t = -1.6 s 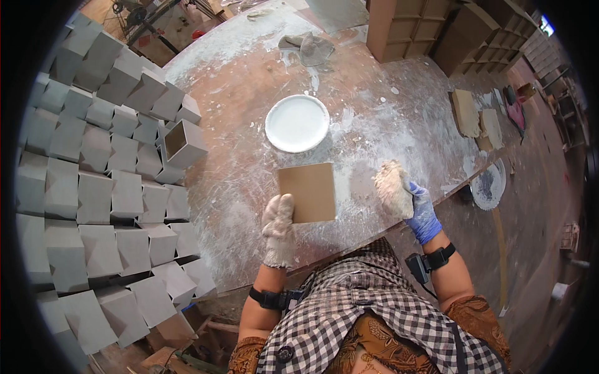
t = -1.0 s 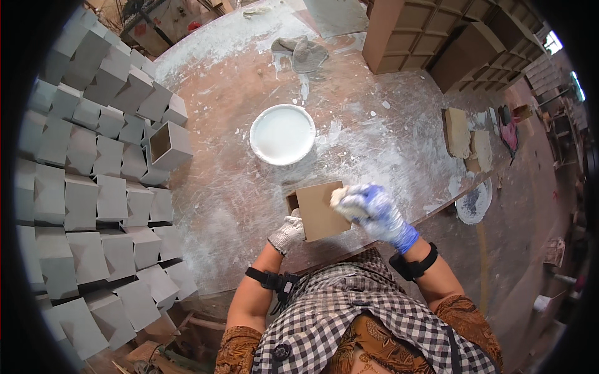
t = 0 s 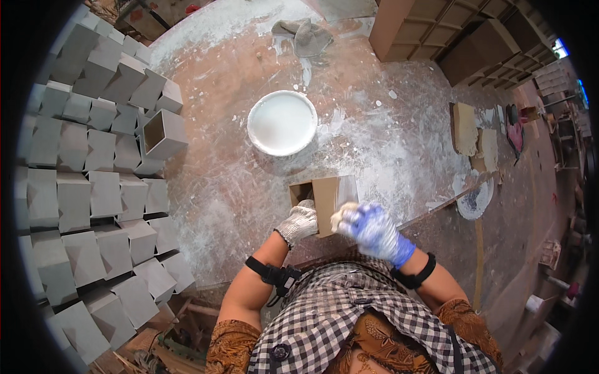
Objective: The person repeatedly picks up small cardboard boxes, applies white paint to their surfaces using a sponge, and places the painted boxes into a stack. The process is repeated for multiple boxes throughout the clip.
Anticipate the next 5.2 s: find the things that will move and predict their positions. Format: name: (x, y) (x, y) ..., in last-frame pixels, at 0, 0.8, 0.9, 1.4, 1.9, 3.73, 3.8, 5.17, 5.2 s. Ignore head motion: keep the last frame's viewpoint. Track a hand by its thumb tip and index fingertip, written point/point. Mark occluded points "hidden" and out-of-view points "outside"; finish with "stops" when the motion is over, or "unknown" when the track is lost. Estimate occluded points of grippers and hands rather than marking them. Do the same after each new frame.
small open cardboard box: (323, 201) (326, 196) (325, 196) (330, 195) (334, 198) (316, 202) (319, 206) (310, 197) (311, 196)
paint-soaked whitish sponge: (343, 218) (330, 222) (328, 227) (332, 238) (337, 254) (349, 208) (349, 178) (332, 202) (330, 216)
left hand: (323, 226)/(323, 216) (334, 219)/(340, 210) (330, 218)/(335, 211) (332, 216)/(331, 213) (338, 216)/(335, 208) (321, 218)/(322, 207) (320, 215)/(321, 207) (317, 216)/(315, 210) (317, 217)/(315, 210)
right hand: (347, 225)/(340, 222) (345, 231)/(324, 220) (343, 233)/(321, 221) (353, 246)/(327, 236) (359, 258)/(332, 249) (354, 239)/(351, 221) (351, 201)/(345, 187) (344, 211)/(326, 202) (346, 226)/(325, 217)

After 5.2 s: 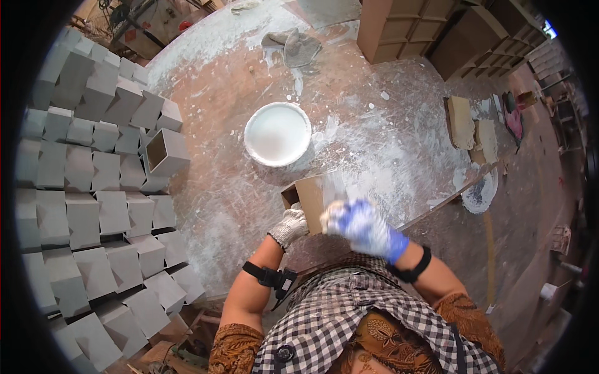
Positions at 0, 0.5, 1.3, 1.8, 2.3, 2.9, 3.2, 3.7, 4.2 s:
small open cardboard box: (314, 199) (317, 193) (327, 204) (319, 197) (321, 196) (324, 194) (318, 213) (315, 201) (320, 202)
paint-soaked whitish sponge: (330, 218) (321, 223) (299, 175) (337, 191) (342, 236) (362, 240) (336, 203) (335, 205) (334, 182)
left hand: (320, 219)/(318, 213) (321, 223)/(320, 212) (327, 214)/(326, 202) (322, 223)/(322, 214) (324, 214)/(324, 204) (320, 215)/(321, 209) (318, 199)/(324, 195) (319, 224)/(316, 214) (324, 222)/(319, 213)
right hand: (347, 226)/(325, 219) (339, 228)/(315, 220) (311, 181)/(302, 173) (344, 201)/(338, 195) (349, 235)/(342, 227) (376, 246)/(362, 243) (349, 209)/(337, 209) (344, 216)/(334, 204) (343, 193)/(336, 183)

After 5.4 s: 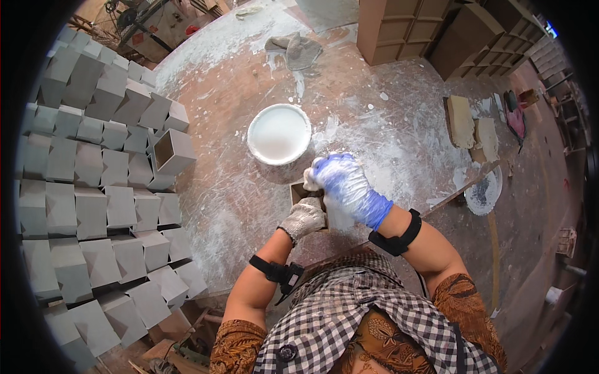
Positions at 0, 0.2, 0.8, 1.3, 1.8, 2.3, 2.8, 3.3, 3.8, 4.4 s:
small open cardboard box: (328, 208) (324, 190) (324, 195) (321, 202) (323, 207) (323, 200) (324, 200) (316, 196) stops
paint-soaked whitish sponge: (313, 177) (323, 207) (325, 230) (339, 189) (320, 174) (364, 194) (345, 249) (333, 173) (333, 165) (334, 202)
left hand: (325, 218)/(325, 205) (325, 221)/(326, 208) (325, 223)/(323, 211) (321, 224)/(317, 214) (317, 221)/(316, 209) (321, 221)/(319, 212) (318, 223)/(320, 213) (314, 216)/(317, 205) (320, 222)/(322, 211) (324, 221)/(320, 212)
right hand: (329, 193)/(317, 181) (336, 229)/(322, 215) (342, 238)/(324, 234) (346, 208)/(338, 203) (327, 195)/(322, 187) (361, 201)/(363, 198) (359, 255)/(347, 251) (341, 187)/(333, 181) (345, 183)/(333, 173) (346, 214)/(335, 208)

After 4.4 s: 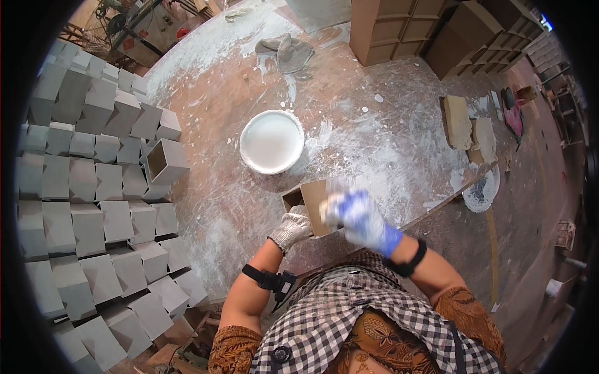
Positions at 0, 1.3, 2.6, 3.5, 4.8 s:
small open cardboard box: (314, 205) (328, 204) (332, 193) (322, 201) (321, 202)
paint-soaked whitish sponge: (330, 210) (309, 159) (334, 245) (348, 229) (375, 200)
left hand: (321, 227)/(317, 217) (321, 224)/(319, 216) (333, 219)/(329, 210) (320, 222)/(317, 212) (319, 218)/(318, 210)
right hand: (343, 222)/(331, 217) (310, 167)/(307, 161) (342, 249)/(332, 246) (351, 242)/(344, 229) (377, 210)/(374, 203)

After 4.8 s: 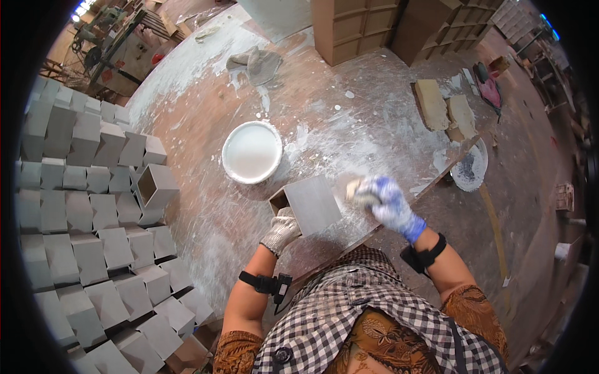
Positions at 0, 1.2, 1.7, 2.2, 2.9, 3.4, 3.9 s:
small open cardboard box: (309, 204) (303, 217) (304, 221) (303, 213) stops
paint-soaked whitish sponge: (358, 192) (379, 163) stops
yellow sponge: (431, 104) (417, 98) (291, 205) (317, 266) (305, 199) (329, 259) (307, 281)
left hand: (309, 219)/(308, 212) (299, 233)/(300, 224) (305, 236)/(304, 227) (306, 235)/(305, 223) (301, 233)/(302, 222) (302, 236)/(303, 226) (303, 237)/(304, 228)
right hand: (363, 202)/(358, 195) (413, 110)/(417, 91) (315, 209)/(306, 196) (335, 257)/(333, 260) (325, 195)/(323, 192) (340, 262)/(346, 257) (320, 260)/(317, 262)

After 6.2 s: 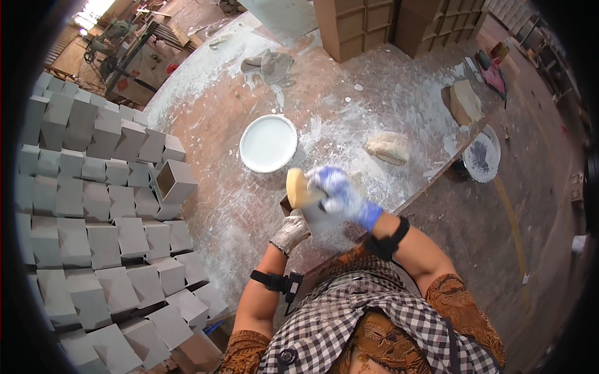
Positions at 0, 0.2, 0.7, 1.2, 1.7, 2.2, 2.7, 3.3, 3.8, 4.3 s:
yellow sponge: (300, 189) (336, 259) (312, 178) (324, 188) (322, 210) (339, 210) (352, 261) (339, 274) (315, 198) (352, 250)
left hand: (316, 225)/(318, 216) (317, 223)/(320, 213) (318, 223)/(320, 212) (327, 233)/(323, 223) (327, 227)/(326, 222) (324, 226)/(323, 221) (326, 226)/(324, 220) (322, 223)/(324, 216) stops
right hand: (319, 201)/(314, 192) (350, 252)/(341, 246) (333, 187)/(324, 179) (338, 199)/(336, 194) (336, 217)/(332, 211) (349, 220)/(342, 207) (369, 250)/(356, 246) (354, 265)/(334, 261) (330, 203)/(322, 197) (370, 247)/(361, 246)

